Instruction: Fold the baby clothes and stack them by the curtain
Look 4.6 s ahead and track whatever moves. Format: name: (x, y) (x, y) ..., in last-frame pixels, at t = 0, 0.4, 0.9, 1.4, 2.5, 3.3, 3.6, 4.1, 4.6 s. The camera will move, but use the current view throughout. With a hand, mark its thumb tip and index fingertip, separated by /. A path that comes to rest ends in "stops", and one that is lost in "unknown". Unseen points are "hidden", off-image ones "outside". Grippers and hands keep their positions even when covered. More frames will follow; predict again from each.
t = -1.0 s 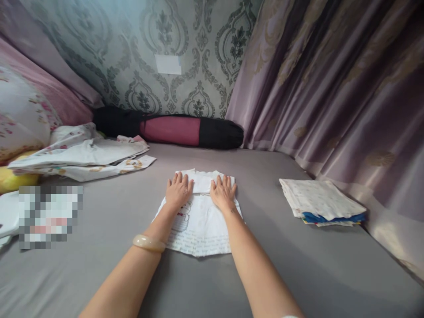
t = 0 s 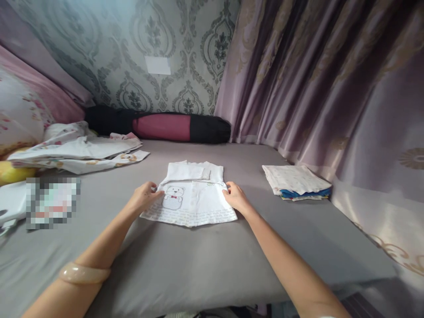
white baby shirt: (192, 194) (192, 194) (193, 195) (193, 196) (195, 179) (197, 173) (197, 175) stops
left hand: (164, 191)/(157, 188) (163, 200)/(156, 194) (159, 205)/(160, 197) (155, 217)/(161, 202) (158, 184)/(168, 177) (168, 167)/(173, 161) (170, 167)/(174, 163) (170, 164)/(170, 164) (164, 164)/(163, 169)
right hand: (224, 190)/(225, 184) (227, 201)/(226, 192) (227, 209)/(223, 209) (237, 218)/(226, 204) (226, 180)/(223, 178) (224, 164)/(222, 162) (223, 166)/(219, 164) (223, 166)/(221, 166) (229, 168)/(227, 170)

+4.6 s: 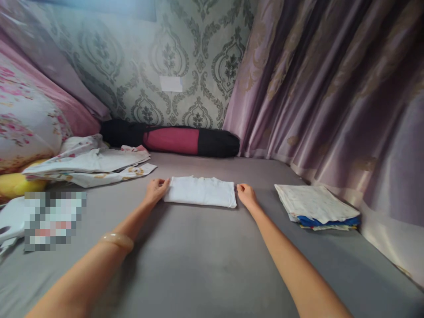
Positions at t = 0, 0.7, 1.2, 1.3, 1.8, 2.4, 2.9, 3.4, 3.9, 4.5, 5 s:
left hand: (170, 180)/(168, 185) (171, 199)/(167, 202) (168, 195)/(166, 194) (177, 189)/(177, 184) (199, 188)/(201, 182) (196, 187)/(194, 181) (188, 186)/(184, 180) (183, 185)/(179, 179) (189, 187)/(185, 181) (194, 186)/(192, 180) (196, 189)/(194, 182)
right hand: (238, 186)/(236, 188) (233, 205)/(234, 205) (240, 200)/(236, 198) (233, 191)/(229, 186) (202, 189)/(201, 181) (208, 189)/(210, 181) (217, 188)/(222, 182) (222, 188)/(228, 182) (217, 189)/(221, 182) (213, 187)/(216, 180) (211, 189)/(213, 182)

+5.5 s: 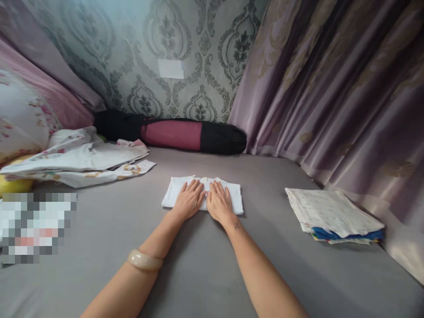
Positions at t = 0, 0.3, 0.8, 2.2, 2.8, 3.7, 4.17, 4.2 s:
left hand: (204, 193)/(203, 185) (204, 194)/(204, 186) (198, 190)/(203, 182) (170, 176)/(173, 175) (161, 178)/(163, 175) (157, 177)/(159, 174) stops
right hand: (209, 193)/(210, 183) (209, 194)/(209, 184) (204, 192)/(203, 182) (190, 192)/(193, 181) (179, 189)/(185, 180) (168, 187)/(175, 178) (164, 187)/(171, 178) (163, 188)/(170, 178)

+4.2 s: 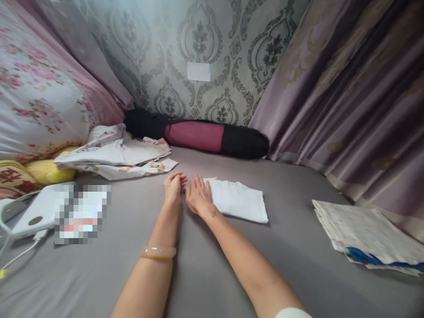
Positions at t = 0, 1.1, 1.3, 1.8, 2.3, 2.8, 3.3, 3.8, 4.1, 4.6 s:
left hand: (181, 177)/(182, 174) (203, 188)/(206, 177) (203, 188)/(207, 177) (219, 191)/(221, 186) (221, 194)/(223, 188) (223, 195)/(224, 189) (222, 194)/(223, 188) (219, 193)/(218, 186) (217, 192)/(215, 186) (213, 190)/(210, 182)
right hand: (188, 188)/(193, 179) (205, 196)/(208, 183) (208, 193)/(209, 183) (225, 195)/(226, 185) (227, 195)/(228, 186) (236, 196)/(238, 187) (239, 195)/(241, 187) (244, 196)/(247, 189) (245, 196)/(248, 189) (247, 196)/(254, 190)

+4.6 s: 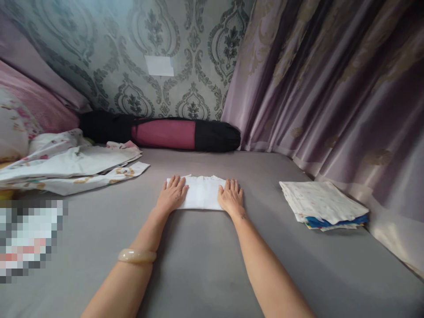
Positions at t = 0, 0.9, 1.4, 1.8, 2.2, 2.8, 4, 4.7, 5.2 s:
white baby shirt: (201, 193) (201, 193) (200, 192) (203, 171) (203, 181) (201, 202) stops
left hand: (187, 187)/(184, 179) (180, 183)/(181, 180) (178, 178)/(179, 177) (176, 162)/(176, 158) (172, 179)/(172, 175) (165, 207)/(177, 205) (201, 201)/(200, 190) (198, 199)/(198, 189) (193, 197)/(192, 187)
right hand: (221, 187)/(228, 180) (225, 185)/(224, 182) (229, 180)/(227, 178) (234, 167)/(232, 164) (236, 182)/(233, 179) (239, 209)/(225, 202) (205, 202)/(203, 189) (202, 199)/(200, 188) (208, 199)/(208, 187)

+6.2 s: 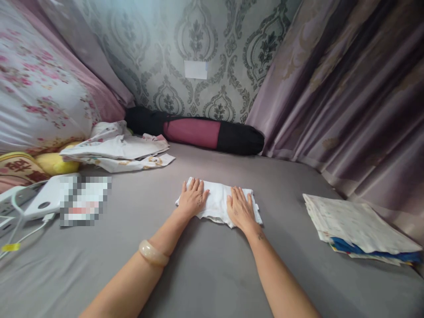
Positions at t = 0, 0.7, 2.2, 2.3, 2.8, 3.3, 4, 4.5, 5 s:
left hand: (207, 191)/(204, 183) (202, 188)/(198, 180) (197, 181)/(199, 179) (193, 179)/(195, 178) (184, 175)/(187, 176) (182, 175)/(184, 175) (180, 174)/(183, 175) stops
right hand: (230, 197)/(232, 188) (240, 197)/(246, 188) (230, 196)/(233, 187) (225, 196)/(228, 186) (220, 196)/(223, 187) (208, 192)/(211, 183) (200, 192)/(204, 183) (193, 192)/(199, 182) (185, 188)/(191, 178)

